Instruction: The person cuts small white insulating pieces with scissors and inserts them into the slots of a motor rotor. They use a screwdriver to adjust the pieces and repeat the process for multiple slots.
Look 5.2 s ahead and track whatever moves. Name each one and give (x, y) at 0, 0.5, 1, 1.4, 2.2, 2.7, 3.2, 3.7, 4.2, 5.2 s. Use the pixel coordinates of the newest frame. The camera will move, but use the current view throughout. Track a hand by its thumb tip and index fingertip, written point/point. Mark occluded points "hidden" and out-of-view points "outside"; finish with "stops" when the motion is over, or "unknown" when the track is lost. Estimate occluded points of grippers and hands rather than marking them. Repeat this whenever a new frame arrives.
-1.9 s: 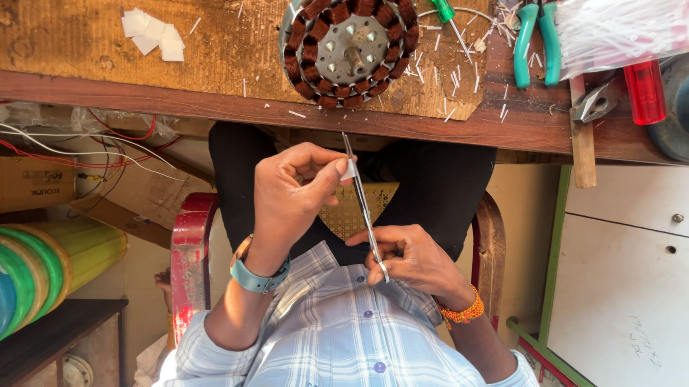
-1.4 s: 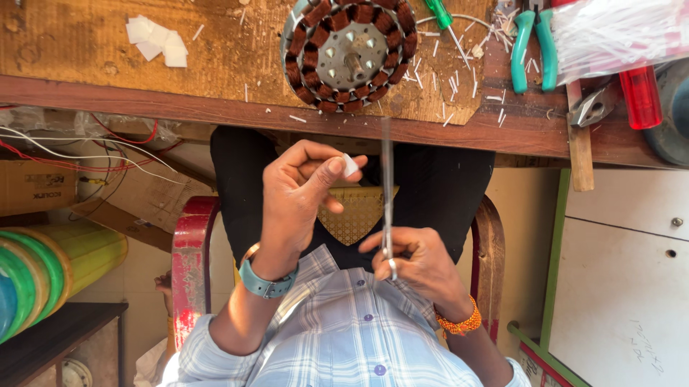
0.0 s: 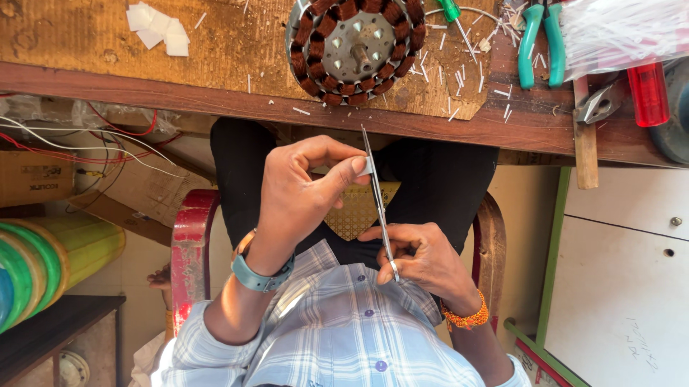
metal scissors: (380, 207) (467, 180) (548, 60) stops
small white insulating piece: (366, 167) (375, 162) (485, 228) (468, 229) hidden hidden hidden hidden (398, 130) (428, 147)
left hand: (363, 161)/(365, 160) (372, 160)/(381, 142) (479, 227)/(473, 226) (465, 232)/(464, 231) (505, 144)/(504, 146) (459, 113)/(459, 111) (430, 101)/(429, 91) (409, 114)/(416, 100) (394, 134)/(395, 130) (424, 147)/(421, 150)
right hand: (372, 280)/(365, 240) (463, 220)/(455, 190) (627, 151)/(626, 131) (470, 232)/(471, 220) (519, 147)/(530, 141) (473, 107)/(464, 102) (432, 100)/(434, 87) (413, 108)/(421, 95) (407, 132)/(413, 124) (437, 148)/(432, 142)

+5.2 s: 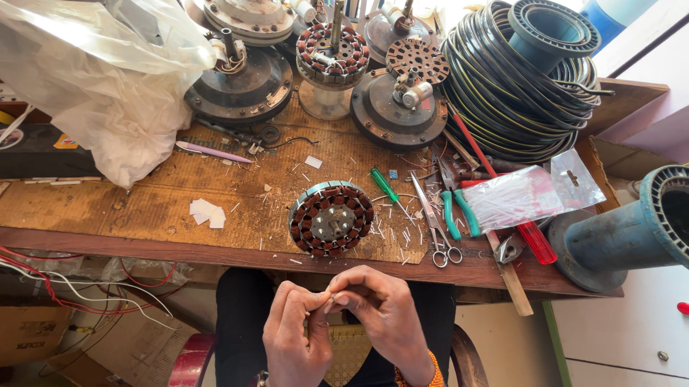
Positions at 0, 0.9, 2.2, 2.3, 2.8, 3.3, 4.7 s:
small white insulating piece: (331, 296) (316, 322) (382, 265) (372, 251) (358, 255) (365, 267) (400, 301)
copper-wound motor rotor with shaft: (332, 218) (332, 218) (314, 229) (314, 232) (331, 250) (346, 256) (373, 287)
left hand: (327, 295)/(322, 299) (311, 343)/(314, 311) (317, 227)/(302, 199) (317, 240)/(303, 212) (339, 270)/(341, 224) (349, 276)/(362, 241) (389, 307)/(388, 275)
right hand: (339, 296)/(336, 290) (327, 314)/(329, 314) (387, 261)/(391, 254) (374, 244)/(382, 239) (365, 250)/(367, 248) (379, 268)/(376, 263) (412, 304)/(416, 301)

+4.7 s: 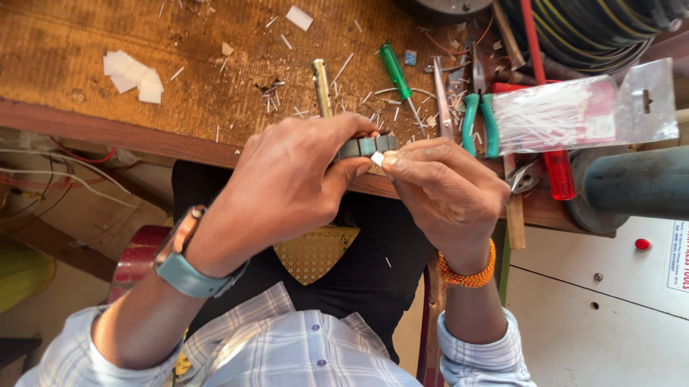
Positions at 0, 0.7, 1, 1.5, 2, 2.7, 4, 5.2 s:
small white insulating piece: (378, 158) (383, 157) (384, 140) (384, 139) (346, 187) (322, 190) hidden hidden
copper-wound motor rotor with shaft: (350, 147) (359, 148) (359, 131) (360, 132) (335, 173) (311, 174) (307, 186) (314, 174)
green-handled screwdriver: (401, 84) (401, 84) (401, 84) (401, 84) (401, 84) (401, 84) (401, 84) (382, 65)
left hand: (365, 163)/(370, 128) (365, 164)/(366, 130) (372, 148)/(361, 123) (371, 148)/(352, 131) (339, 198)/(351, 149) (327, 190)/(300, 150) (338, 223)/(305, 186) (315, 209)/(301, 184)
right hand: (390, 165)/(396, 158) (391, 167)/(392, 157) (390, 148)/(387, 135) (387, 148)/(384, 134) (345, 189)/(373, 160) (323, 195)/(336, 151) (326, 219)/(340, 176) (373, 66)/(392, 41)

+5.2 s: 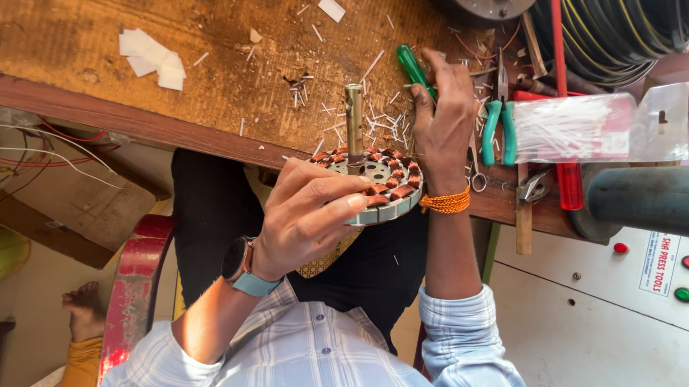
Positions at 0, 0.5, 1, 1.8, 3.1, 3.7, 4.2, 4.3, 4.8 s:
copper-wound motor rotor with shaft: (364, 185) (365, 185) (358, 181) (352, 132) (339, 84) (350, 110) (346, 107) stops
green-handled screwdriver: (419, 75) (463, 63) (483, 100) (489, 89) (495, 74) (471, 142) (465, 126) (465, 135) (458, 146)
left hand: (362, 219)/(360, 198) (372, 225)/(366, 201) (361, 225)/(338, 194) (349, 153)/(360, 104) (347, 91)/(337, 51) (368, 128)/(373, 86) (365, 128)/(370, 77) (364, 125)/(370, 76) (363, 122)/(366, 75)
right hand: (414, 77)/(432, 53) (454, 79)/(476, 55) (474, 100)/(476, 69) (494, 92)/(481, 65) (507, 70)/(500, 38) (422, 132)/(463, 108) (417, 126)/(456, 83) (412, 129)/(451, 98) (412, 132)/(441, 114)

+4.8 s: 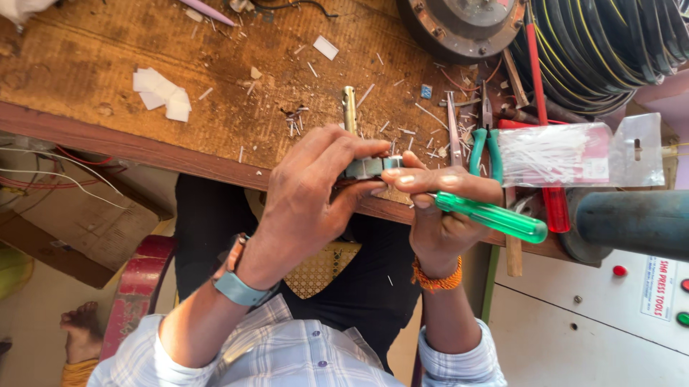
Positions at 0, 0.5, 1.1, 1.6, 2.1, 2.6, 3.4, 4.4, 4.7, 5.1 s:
small white insulating piece: hidden hidden hidden hidden hidden hidden hidden (367, 124) (372, 124) (405, 82)
copper-wound motor rotor with shaft: (361, 169) (354, 158) (350, 139) (363, 127) (345, 123) (348, 120) (347, 120) (360, 123) (358, 130) (362, 133)
green-handled screwdriver: (468, 209) (476, 162) (504, 269) (475, 194) (421, 210) (367, 204) (378, 199) (428, 101) (446, 134) (446, 134)
left hand: (375, 184)/(378, 143) (367, 180)/(351, 107) (351, 152)/(332, 67) (354, 152)/(401, 107) (330, 161)/(359, 104) (338, 153)/(363, 106) (339, 158)/(369, 111) (357, 171)/(384, 60) (347, 142)/(393, 51) (349, 152)/(396, 67)
right hand: (423, 194)/(451, 176) (451, 162)/(449, 142) (454, 226)/(460, 204) (461, 176)/(474, 157) (419, 188)/(387, 158) (349, 175)/(329, 153) (350, 167)/(327, 157) (422, 97)/(426, 86) (387, 124)/(379, 104) (371, 133)/(358, 118)

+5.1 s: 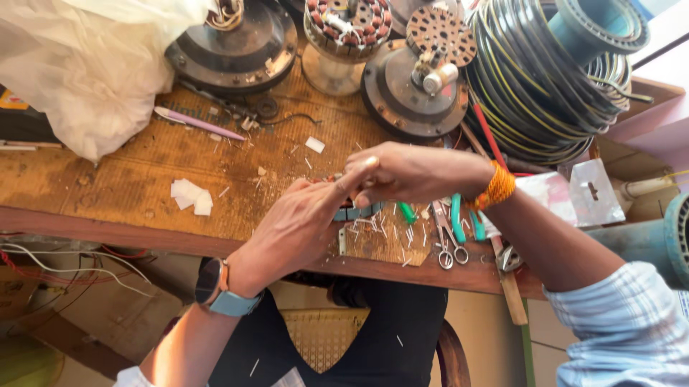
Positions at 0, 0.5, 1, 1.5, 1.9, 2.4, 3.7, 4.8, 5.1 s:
small white insulating piece: (375, 163) (403, 115) (444, 228) (367, 219) (356, 225) (365, 233) (369, 204) (368, 221) (367, 212)
left hand: (340, 222)/(363, 155) (336, 215)/(381, 162) (345, 217)/(350, 160) (355, 212)/(330, 137) (348, 214)/(352, 170) (348, 214)/(359, 185) (360, 214)/(369, 181) (362, 228)/(368, 201) (362, 217)/(365, 189)
right hand: (353, 206)/(343, 194) (412, 107)/(407, 107) (444, 236)/(442, 223) (367, 214)/(371, 214) (360, 221)/(365, 217) (365, 225)/(371, 225) (378, 207)/(378, 198) (376, 230)/(375, 222) (375, 220)/(374, 209)

